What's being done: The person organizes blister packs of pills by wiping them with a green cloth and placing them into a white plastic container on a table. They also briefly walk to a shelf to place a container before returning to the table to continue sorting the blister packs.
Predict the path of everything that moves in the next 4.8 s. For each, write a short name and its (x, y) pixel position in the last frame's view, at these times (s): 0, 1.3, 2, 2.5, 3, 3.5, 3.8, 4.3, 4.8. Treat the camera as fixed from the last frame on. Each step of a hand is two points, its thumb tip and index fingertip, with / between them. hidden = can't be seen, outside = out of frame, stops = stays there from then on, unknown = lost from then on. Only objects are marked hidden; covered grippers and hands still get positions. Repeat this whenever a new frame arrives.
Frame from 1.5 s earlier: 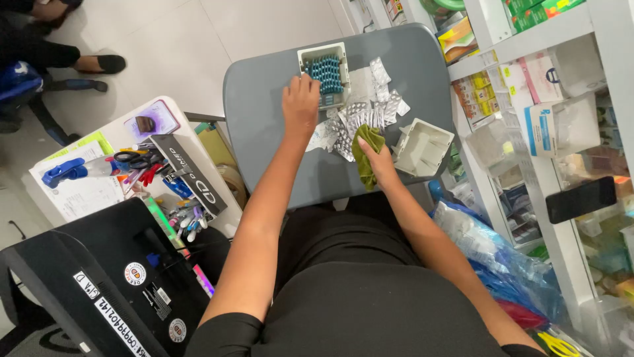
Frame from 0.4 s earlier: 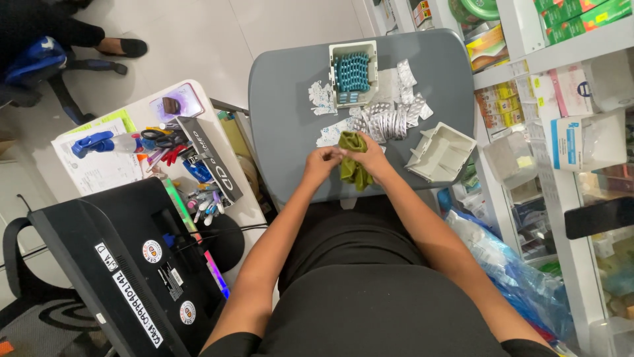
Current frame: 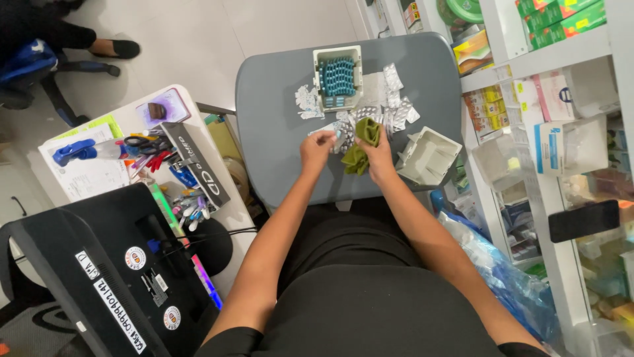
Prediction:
green cloth: (363, 145) (351, 110) (350, 135) (439, 171) (485, 244) (491, 333) outside outside outside
white bin of teal blister packs: (338, 78) (336, 75) (333, 105) (431, 137) (505, 212) (536, 321) outside outside outside
left hand: (335, 139)/(334, 135) (325, 133)/(321, 133) (391, 261)/(390, 255) (427, 248)/(418, 239) (444, 221)/(443, 204) (499, 315)/(502, 301) (493, 356)/(498, 348) outside outside
right hand: (354, 138)/(362, 127) (353, 92)/(361, 88) (356, 123)/(364, 118) (445, 164)/(459, 161) (493, 242)/(509, 245) (502, 338)/(513, 348) outside outside outside

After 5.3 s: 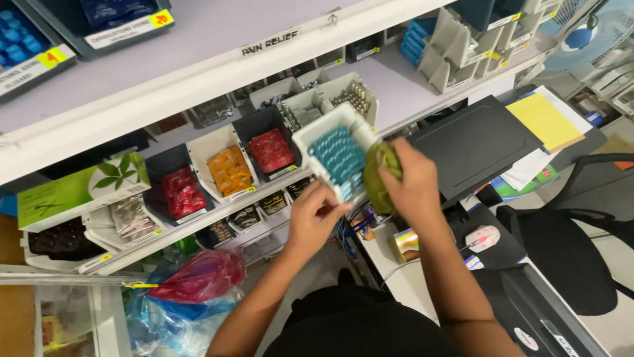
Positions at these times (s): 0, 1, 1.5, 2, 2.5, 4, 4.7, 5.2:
green cloth: (380, 176) (422, 105) (416, 108) (412, 108) (409, 109) (208, 297) outside outside
white bin of teal blister packs: (340, 155) (396, 82) (388, 86) (385, 91) (384, 91) hidden hidden hidden
left hand: (352, 204)/(330, 212) (336, 121)/(339, 116) (338, 121)/(336, 117) (335, 123)/(336, 120) (331, 123)/(337, 121) (188, 324)/(187, 307) outside outside
right hand: (383, 167)/(388, 161) (420, 84)/(432, 77) (408, 89)/(421, 76) (403, 91)/(416, 74) (402, 96)/(418, 67) (192, 272)/(184, 268) outside outside

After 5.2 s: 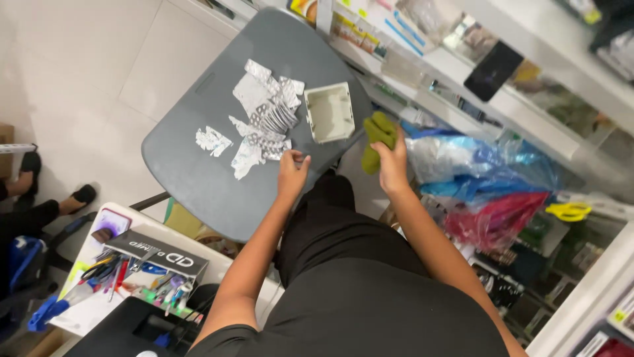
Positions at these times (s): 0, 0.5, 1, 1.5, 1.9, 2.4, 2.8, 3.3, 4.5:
green cloth: (377, 139) (369, 116) (345, 109) (366, 166) (362, 157) (357, 145) (365, 149) (369, 126) (418, 126)
empty white plastic bin: (330, 112) (337, 111) (355, 115) (367, 119) (375, 124) (358, 115) (363, 122) (352, 140) (413, 186)
left hand: (308, 158)/(299, 156) (327, 117)/(320, 121) (330, 105)/(333, 118) (353, 113)/(348, 135) (362, 124)/(355, 144) (341, 116)/(337, 139) (354, 126)/(348, 149) (359, 138)/(346, 159) (417, 208)/(395, 150)
right hand: (373, 141)/(391, 119) (369, 113)/(392, 105) (358, 121)/(349, 100) (350, 150)/(341, 141) (360, 127)/(355, 112) (351, 134)/(344, 117) (355, 136)/(344, 124) (372, 139)/(365, 91) (413, 135)/(422, 110)

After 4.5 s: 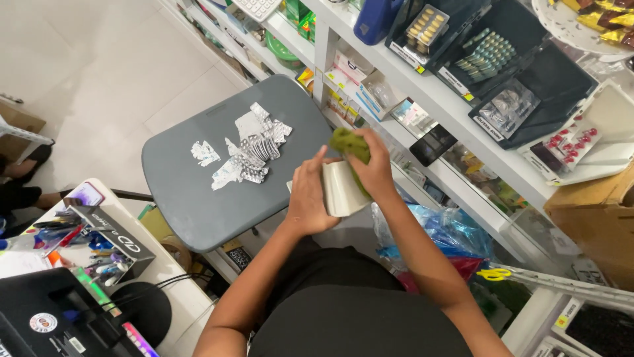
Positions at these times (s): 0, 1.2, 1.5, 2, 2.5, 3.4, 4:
green cloth: (350, 145) (344, 192) (329, 187) (279, 193) (263, 163) (274, 184) (223, 176)
empty white plastic bin: (339, 188) (303, 195) (283, 198) (222, 189) (196, 177) (195, 189) (184, 180)
left hand: (341, 211)/(324, 147) (275, 188)/(295, 185) (265, 188)/(266, 196) (202, 177)/(197, 192) (158, 168)/(194, 171) (160, 185)/(191, 186) (151, 176)/(181, 178)
right hand: (347, 152)/(352, 132) (333, 194)/(337, 177) (312, 201)/(303, 197) (256, 215)/(248, 206) (259, 151)/(262, 140) (256, 165)/(259, 164) (212, 162)/(214, 163)

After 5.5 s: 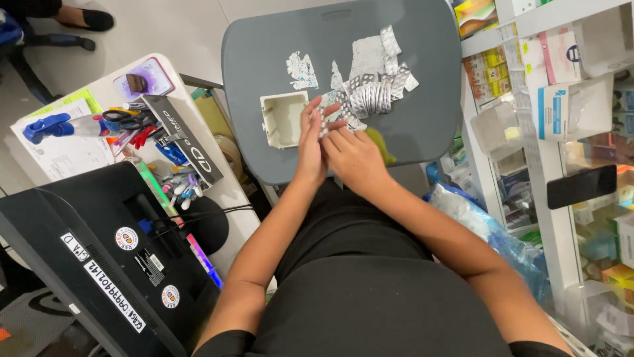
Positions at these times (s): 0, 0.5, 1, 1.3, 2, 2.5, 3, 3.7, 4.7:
green cloth: (380, 147) (358, 127) (387, 122) (396, 130) (401, 136) (401, 148) (412, 144) (403, 125) (389, 153)
silver blister pack: (322, 121) (351, 125) (376, 129) (358, 136) (331, 147) (348, 139) (336, 156) stops
silver blister pack: hidden hidden hidden hidden hidden hidden (347, 106) (392, 122) hidden
left hand: (315, 112)/(319, 99) (345, 115)/(363, 108) (380, 132)/(378, 116) (385, 145)/(389, 127) (329, 145)/(328, 141) (350, 136)/(337, 134) (350, 103)/(346, 106) (390, 125)/(391, 118) (380, 139)/(377, 135)
right hand: (330, 148)/(327, 142) (349, 110)/(355, 105) (378, 101)/(384, 103) (392, 118)/(396, 112) (395, 110)/(397, 113) (395, 124)/(394, 124) (415, 118)/(411, 118) (397, 100)/(399, 104) (379, 135)/(377, 134)

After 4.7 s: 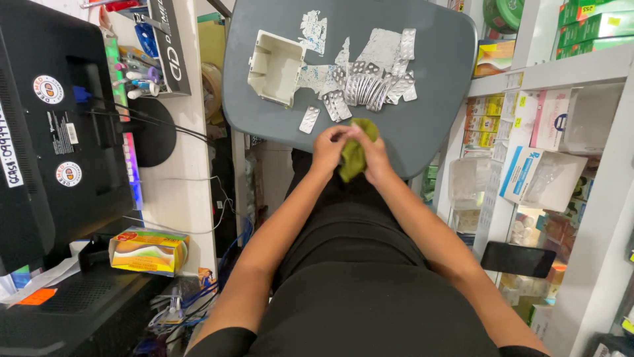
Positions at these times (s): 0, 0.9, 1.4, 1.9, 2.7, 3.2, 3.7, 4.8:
green cloth: (357, 149) (352, 151) (338, 127) (335, 139) (335, 116) (344, 106) (332, 122) (352, 148)
silver blister pack: hidden (309, 120) (299, 111) (299, 111) hidden hidden hidden hidden
silver blister pack: hidden hidden hidden hidden (315, 100) (324, 126) (311, 129) (306, 123)
left hand: (354, 132)/(353, 127) (301, 120)/(301, 114) (327, 134)/(328, 129) (270, 207)/(220, 208) (315, 85)/(331, 84) (329, 114)/(335, 108) (317, 115)/(318, 109) (294, 132)/(293, 124)
right hand: (353, 126)/(354, 127) (344, 139)/(356, 130) (334, 136)/(341, 116) (331, 140)/(337, 120) (328, 103)/(345, 94) (336, 86)/(343, 97) (342, 100)/(344, 107) (349, 133)/(371, 137)

